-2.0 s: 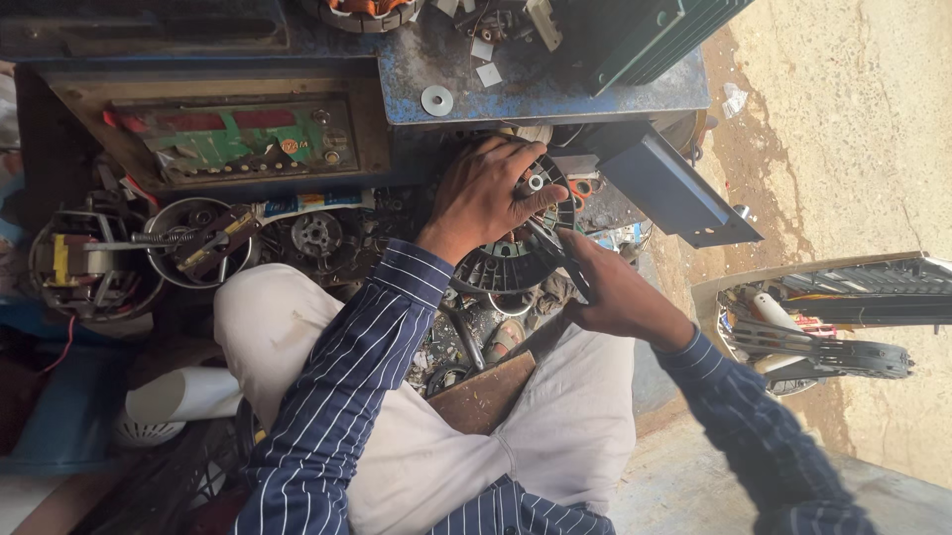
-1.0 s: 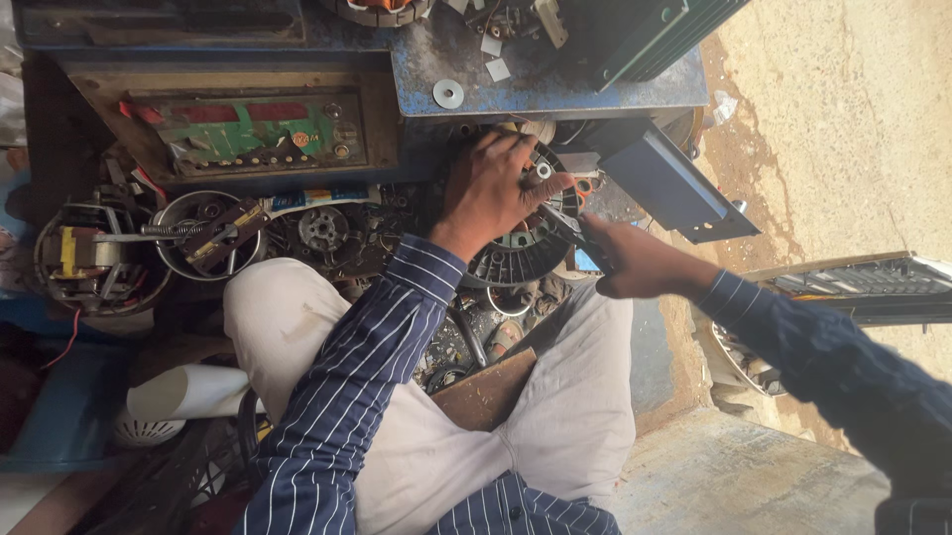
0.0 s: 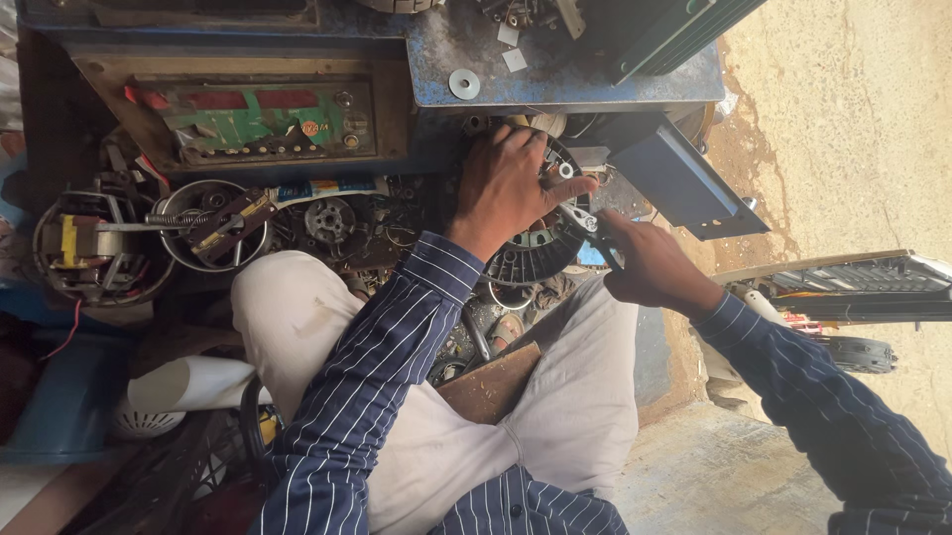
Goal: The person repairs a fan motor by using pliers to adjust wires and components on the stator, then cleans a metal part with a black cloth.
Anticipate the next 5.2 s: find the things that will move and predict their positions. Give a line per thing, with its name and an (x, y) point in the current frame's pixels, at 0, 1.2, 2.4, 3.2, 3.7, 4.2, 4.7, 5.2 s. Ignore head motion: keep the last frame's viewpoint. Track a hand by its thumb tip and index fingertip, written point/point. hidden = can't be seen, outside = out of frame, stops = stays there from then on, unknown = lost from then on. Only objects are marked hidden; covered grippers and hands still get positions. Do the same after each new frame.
long-nose pliers with dark green handles: (592, 233) (709, 258) (591, 303) (572, 327) (603, 255) (598, 253) (585, 239) (585, 214)
left hand: (592, 193)/(536, 140) (572, 184)/(541, 111) (594, 216)/(569, 195) (614, 262)/(631, 270) (572, 206)/(572, 137) (570, 189)/(565, 155) (574, 181)/(561, 152) (572, 169)/(557, 147)
right hand: (614, 276)/(598, 224) (667, 292)/(699, 243) (570, 326)/(581, 296) (568, 378)/(546, 331) (612, 291)/(615, 263) (616, 293)/(623, 273) (616, 285)/(582, 236) (609, 231)/(607, 211)

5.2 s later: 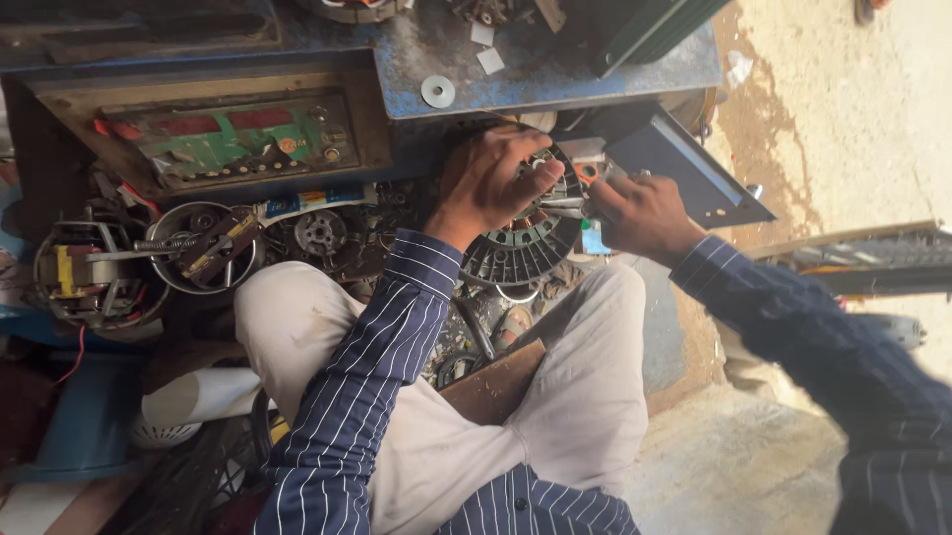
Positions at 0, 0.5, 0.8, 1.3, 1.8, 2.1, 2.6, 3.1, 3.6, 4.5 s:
long-nose pliers with dark green handles: (577, 208) (584, 253) (570, 243) (575, 202) (581, 241) (572, 234) (593, 234) (576, 230) (585, 212) (766, 163)
left hand: (555, 170)/(542, 144) (557, 168)/(534, 137) (557, 166)/(535, 138) (559, 153)/(529, 135) (574, 177)/(512, 158) (565, 182)/(549, 143) (561, 161)/(526, 95) (548, 151)/(549, 130) (534, 136)/(520, 114) (546, 154)/(533, 130)
right hand: (603, 223)/(599, 203) (608, 303)/(591, 246) (586, 284)/(569, 228) (602, 206)/(595, 181) (600, 289)/(587, 229) (599, 268)/(587, 238) (611, 280)/(604, 233) (599, 266)/(585, 223) (610, 234)/(601, 206) (685, 231)/(705, 208)

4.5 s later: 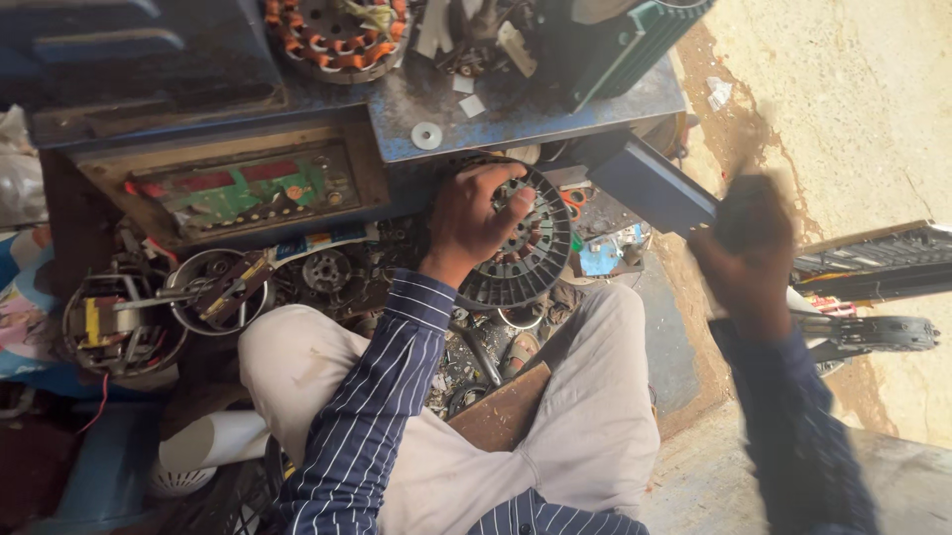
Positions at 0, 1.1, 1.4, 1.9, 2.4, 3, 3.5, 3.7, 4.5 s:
long-nose pliers with dark green handles: (739, 186) (572, 262) (564, 244) (597, 281) (566, 255) (597, 286) (637, 273) (608, 290) (570, 236)
left hand: (532, 193)/(520, 170) (534, 195)/(524, 175) (530, 195)/(516, 171) (529, 189)/(512, 168) (536, 190)/(509, 167) (554, 206)/(499, 153) (540, 203)/(528, 169) (538, 202)/(528, 169) (536, 203)/(515, 169)
right hand: (673, 253)/(688, 230) (594, 296)/(575, 255) (595, 256)/(579, 231) (617, 315)/(595, 265) (586, 288)/(577, 250) (617, 320)/(602, 271) (618, 303)/(612, 260) (621, 314)/(610, 269) (598, 248)/(586, 227)

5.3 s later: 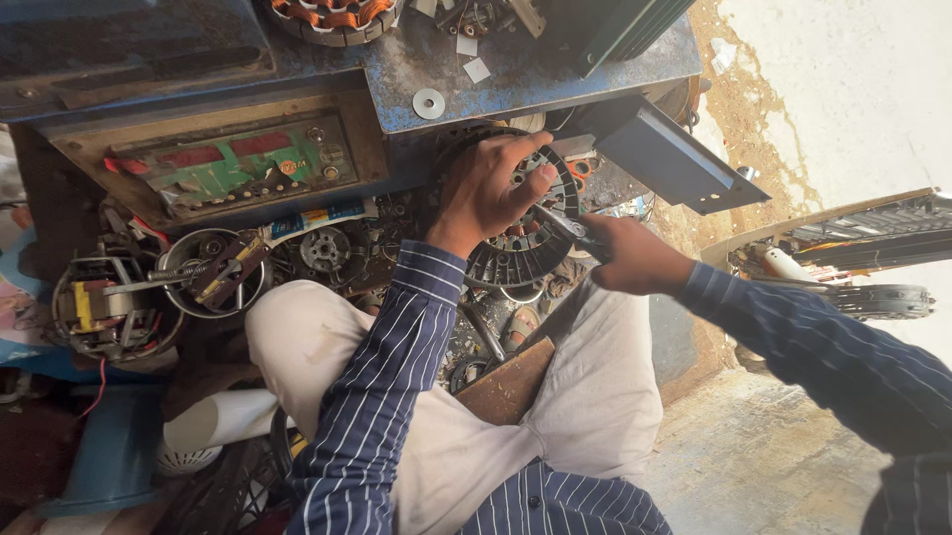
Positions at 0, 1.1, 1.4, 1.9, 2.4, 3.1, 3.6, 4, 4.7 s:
long-nose pliers with dark green handles: (574, 232) (585, 191) (595, 229) (665, 135) (593, 243) (580, 218) (586, 244) (581, 245) (586, 218)
left hand: (554, 169)/(545, 136) (557, 160)/(535, 134) (554, 159)/(531, 130) (553, 152)/(534, 127) (551, 154)/(534, 129) (548, 158)/(524, 134) (553, 179)/(545, 135) (554, 184)/(544, 131) (553, 164)/(523, 120)
right hand: (602, 274)/(583, 225) (628, 167)/(609, 167) (625, 266)/(614, 235) (649, 185)/(673, 145) (604, 291)/(597, 231) (613, 245)/(611, 220) (612, 290)/(598, 247) (608, 288)/(585, 237) (629, 248)/(614, 221)

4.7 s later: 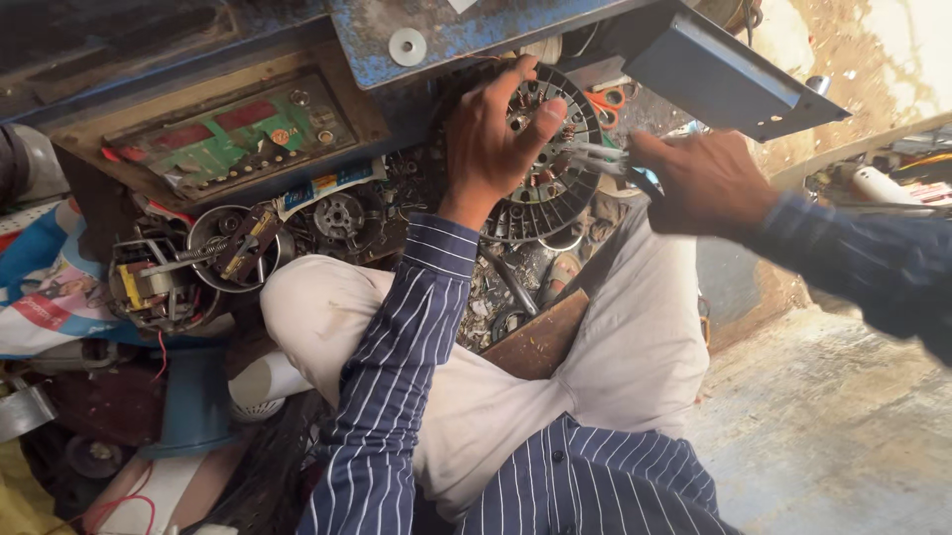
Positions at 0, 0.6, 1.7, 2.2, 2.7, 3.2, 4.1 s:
long-nose pliers with dark green handles: (614, 162) (605, 191) (636, 190) (606, 176) (601, 148) (606, 163) (640, 182)
left hand: (558, 109)/(531, 56) (569, 124)/(569, 70) (572, 109)/(548, 56) (567, 102)/(553, 53) (569, 95)/(544, 64) stops
right hand: (665, 194)/(648, 163) (631, 235)/(615, 193) (668, 243)/(652, 174) (636, 219)/(606, 164) (641, 145)/(636, 126) (639, 210)/(615, 150) (665, 228)/(651, 161)

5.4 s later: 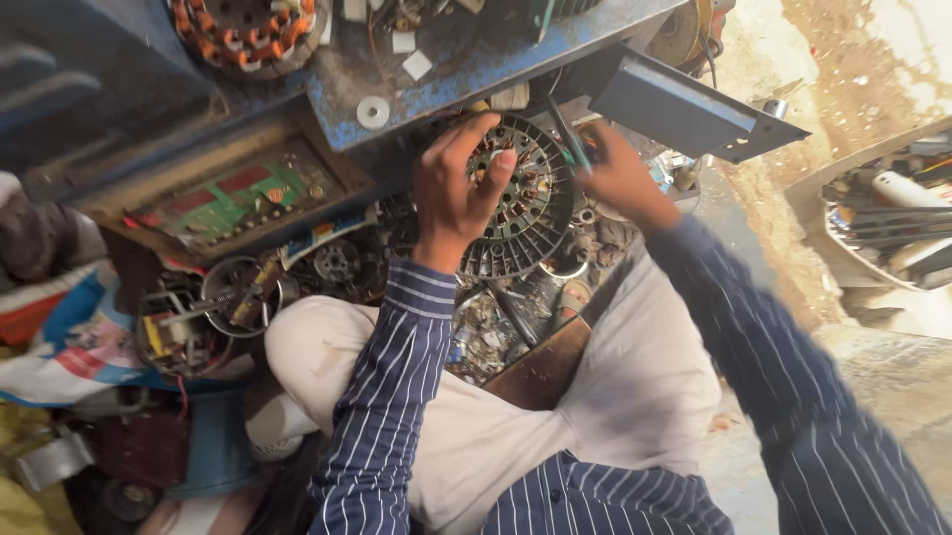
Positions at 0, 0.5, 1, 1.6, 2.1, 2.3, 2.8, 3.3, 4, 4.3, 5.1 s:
round fan stator with copper windings: (506, 190) (511, 172) (556, 199) (488, 186) (499, 185) (495, 182) (505, 202) (507, 206) (507, 198) stops
long-nose pliers with dark green handles: (570, 137) hidden hidden hidden hidden hidden hidden hidden (595, 260) (589, 264) (577, 253)
left hand: (510, 152)/(494, 112) (519, 130)/(538, 126) (404, 145)/(447, 174) (435, 125)/(450, 112) (478, 132)/(468, 113) (476, 125)/(467, 108) (475, 126)/(464, 107) (505, 160)/(480, 131) (502, 143)/(489, 143) (495, 145)/(491, 143) (493, 134)/(488, 137)
right hand: (571, 171)/(576, 131) (587, 206)/(587, 191) (575, 207)/(567, 122) (514, 240)/(454, 161) (495, 65)/(480, 36) (498, 58)/(483, 36) (539, 78)/(538, 74) (578, 53)/(579, 58) (657, 261)/(656, 258) (644, 269)/(646, 265) (587, 279)/(579, 248)

